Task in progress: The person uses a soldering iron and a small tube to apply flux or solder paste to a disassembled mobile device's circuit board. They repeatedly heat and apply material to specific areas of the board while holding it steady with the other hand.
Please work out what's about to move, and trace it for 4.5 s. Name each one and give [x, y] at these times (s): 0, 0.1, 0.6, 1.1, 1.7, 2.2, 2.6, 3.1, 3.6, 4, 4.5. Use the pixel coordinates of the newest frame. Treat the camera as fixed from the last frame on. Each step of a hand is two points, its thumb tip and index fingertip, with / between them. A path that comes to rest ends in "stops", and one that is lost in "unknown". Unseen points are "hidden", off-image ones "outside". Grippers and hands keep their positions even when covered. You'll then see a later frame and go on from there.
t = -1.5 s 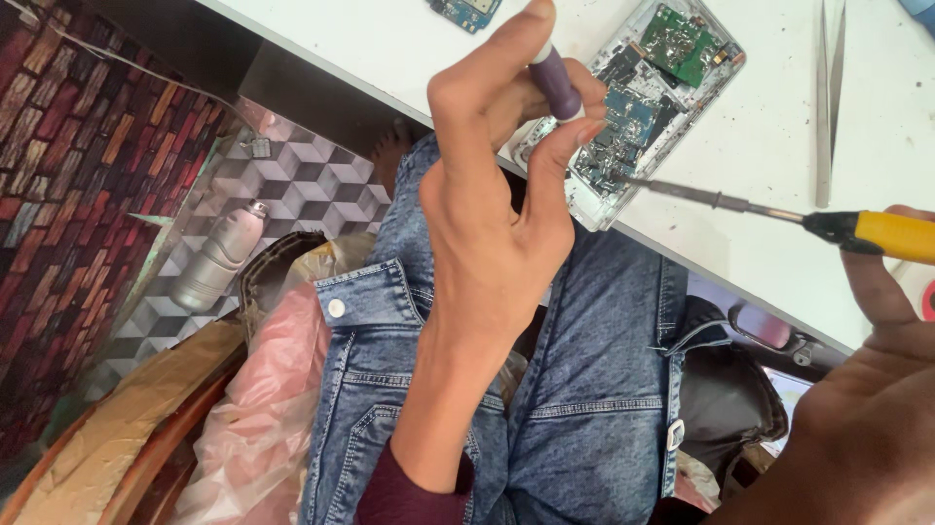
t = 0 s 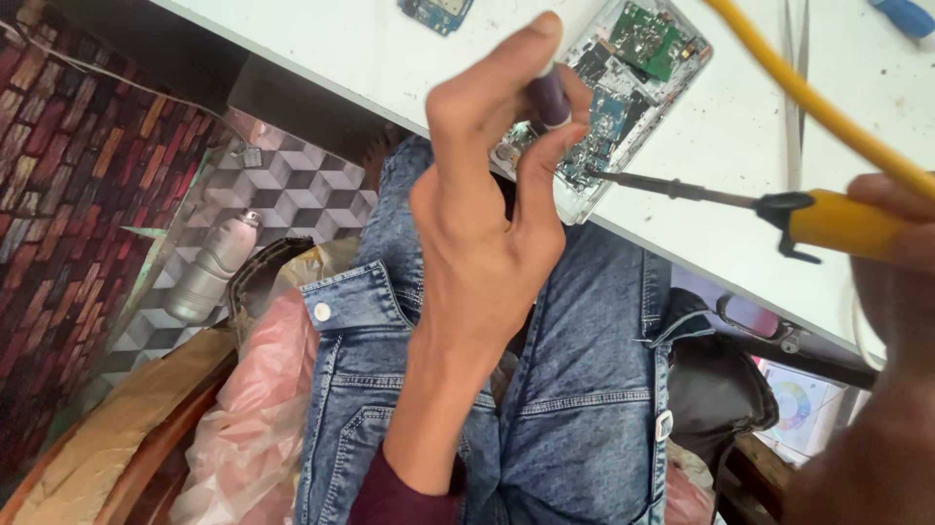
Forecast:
yellow soldering iron: [796, 217] [778, 214] [834, 247] [832, 236] [837, 237] [862, 203] [804, 199] [836, 193] [827, 199] [838, 205] [857, 221]
purple and white screwdriver: [549, 99] [552, 99] [543, 128] [556, 125] [532, 85] [523, 75] [519, 78] [508, 74] [504, 77] stops
left hand: [560, 116]/[527, 60] [561, 122]/[537, 63] [551, 142]/[514, 100] [563, 135]/[507, 106] [548, 112]/[484, 59] [544, 103]/[488, 43] [541, 107]/[483, 46] [528, 107]/[470, 46] [523, 107]/[469, 46] [524, 105]/[461, 45] [511, 105]/[457, 32]
right hand: [861, 225]/[866, 206] [870, 219]/[870, 196] outside outside outside outside outside outside outside/[929, 161] outside/[934, 208] outside/[911, 273]

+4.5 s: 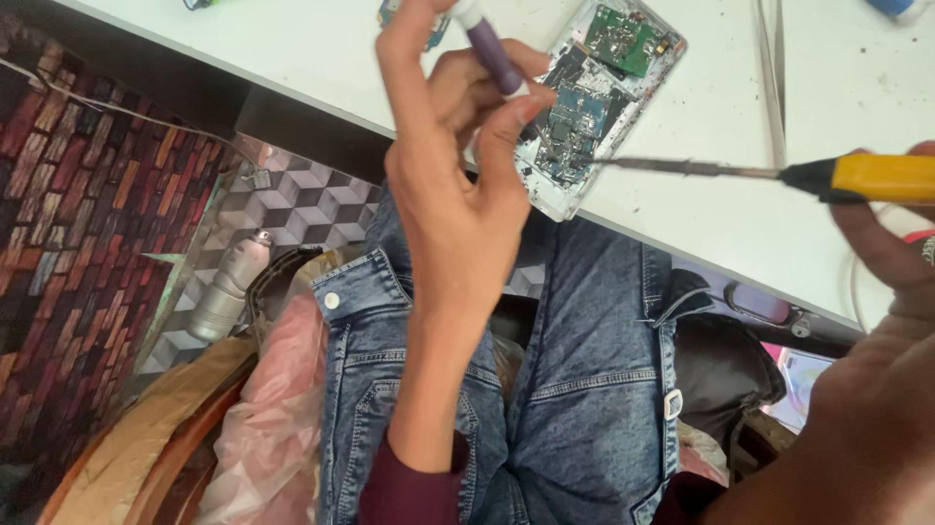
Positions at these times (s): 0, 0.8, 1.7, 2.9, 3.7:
yellow soldering iron: [836, 176] [861, 146] [903, 171] hidden [841, 140]
purple and white screwdriver: [494, 57] [504, 68] [407, 152] hidden [506, 48]
disassembled phone with exposed circuit boards: [593, 101] [593, 101] [620, 122] [609, 122] [609, 122]
left hand: [506, 88]/[454, 23] [544, 117]/[508, 45] [582, 201]/[595, 99] [535, 47]/outside [527, 61]/[530, 38]
right hand: outside/[891, 220] outside/[872, 207] outside/[884, 238] unknown

